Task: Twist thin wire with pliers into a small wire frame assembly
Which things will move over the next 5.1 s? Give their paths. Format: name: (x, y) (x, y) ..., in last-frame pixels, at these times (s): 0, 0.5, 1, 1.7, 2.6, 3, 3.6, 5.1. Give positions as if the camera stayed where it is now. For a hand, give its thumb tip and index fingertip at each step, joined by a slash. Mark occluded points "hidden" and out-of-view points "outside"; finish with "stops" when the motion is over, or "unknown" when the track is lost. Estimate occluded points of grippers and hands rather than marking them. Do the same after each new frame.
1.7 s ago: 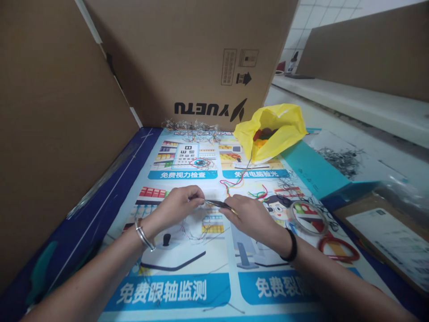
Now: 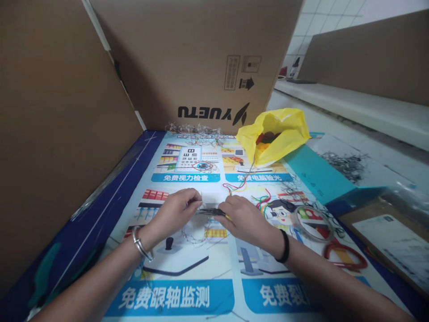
left hand: (199, 202)/(200, 206) (199, 203)/(201, 207) (199, 202)/(201, 207) (198, 202)/(201, 207) (198, 202)/(202, 206) (200, 204)/(202, 210) (200, 205)/(201, 210) (184, 209)/(185, 212)

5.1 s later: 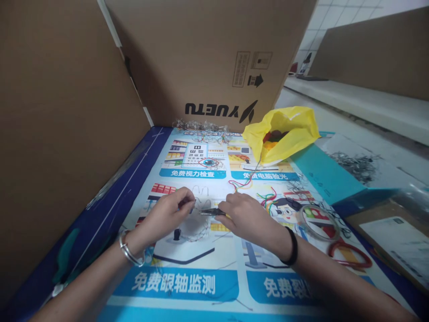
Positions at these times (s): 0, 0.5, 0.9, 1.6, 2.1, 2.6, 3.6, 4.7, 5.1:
yellow-handled needle-nose pliers: (220, 212) (231, 210) (231, 209) (214, 210) (221, 210) (231, 212) (245, 212) stops
right hand: (218, 218)/(224, 213) (229, 214)/(233, 210) (231, 213)/(235, 210) (214, 213)/(219, 214) (220, 214)/(224, 213) (231, 223)/(231, 211) (208, 219)/(207, 219) (209, 215)/(204, 219) (211, 215)/(206, 215)

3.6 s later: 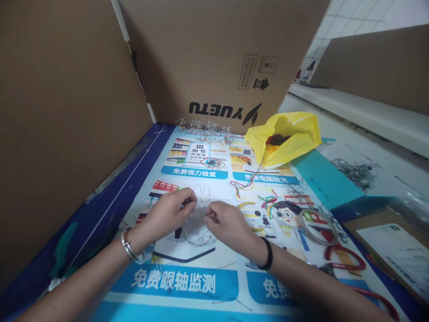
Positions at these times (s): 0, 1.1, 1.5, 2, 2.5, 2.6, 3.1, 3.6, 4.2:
left hand: (192, 203)/(194, 207) (196, 206)/(197, 210) (196, 206)/(197, 209) (196, 208)/(198, 209) (198, 213)/(200, 215) stops

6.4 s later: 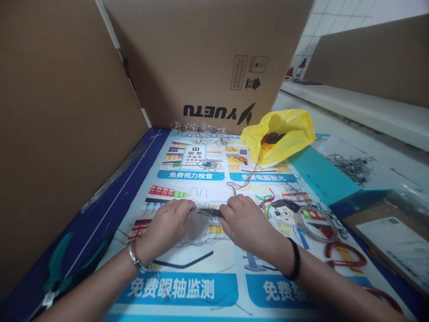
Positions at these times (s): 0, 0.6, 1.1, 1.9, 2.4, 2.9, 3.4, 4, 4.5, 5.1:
left hand: (193, 211)/(194, 212) (192, 210)/(193, 212) (190, 210)/(194, 212) (191, 210)/(196, 212) (191, 211)/(196, 214) (189, 202)/(194, 206) (190, 204)/(191, 214) (191, 211)/(193, 219) stops

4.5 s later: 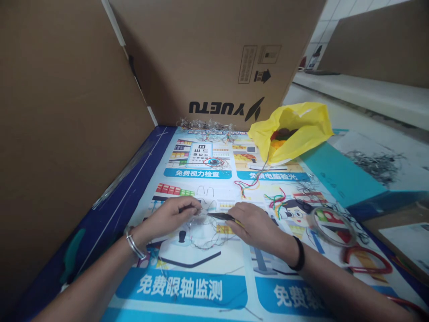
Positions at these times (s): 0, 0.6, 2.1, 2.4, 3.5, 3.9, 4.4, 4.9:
yellow-handled needle-nose pliers: (228, 217) (228, 216) (231, 204) (232, 205) (230, 201) (233, 206) (232, 208) (230, 207)
round silver wire frame: (204, 228) (203, 227) (196, 231) stops
short thin wire piece: hidden hidden hidden hidden hidden hidden (178, 208) (179, 184)
left hand: (197, 210)/(202, 214) (198, 208)/(200, 213) (191, 205)/(181, 216) (191, 205)/(183, 215) (199, 194)/(200, 201) (185, 192)/(189, 199) (176, 208)/(176, 212) (176, 186)/(176, 190)
right hand: (229, 222)/(231, 221) (229, 220)/(231, 218) (231, 208)/(236, 208) (230, 209)/(237, 207) (230, 207)/(237, 204) (232, 209)/(238, 207) (233, 213)/(238, 209) (228, 211)/(234, 211)

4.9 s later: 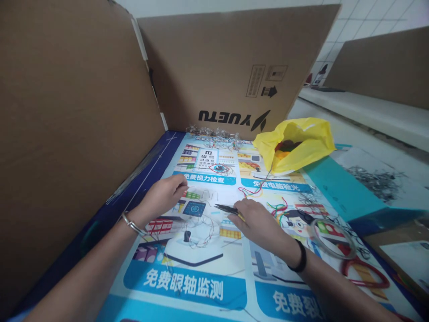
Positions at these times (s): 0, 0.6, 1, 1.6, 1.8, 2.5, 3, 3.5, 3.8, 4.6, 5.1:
yellow-handled needle-nose pliers: (233, 211) (222, 207) (229, 206) (227, 208) (228, 208) (227, 210) (223, 213) (221, 214) stops
short thin wire piece: (187, 186) (204, 195) (208, 195) (209, 197) (209, 198) (208, 201) (204, 202) (202, 208) stops
left hand: (185, 188)/(184, 191) (200, 197)/(200, 200) (206, 191)/(207, 204) (212, 202)/(207, 209) (213, 200)/(207, 210) (210, 203)/(204, 210) (192, 202)/(191, 202) (198, 209)/(194, 214) (203, 206)/(199, 212) (204, 203)/(200, 210) (204, 203)/(200, 212)
right hand: (231, 215)/(237, 215) (222, 210)/(225, 217) (227, 210)/(230, 215) (226, 213)/(229, 217) (227, 214)/(232, 220) (225, 216)/(227, 219) (222, 217)/(226, 217) stops

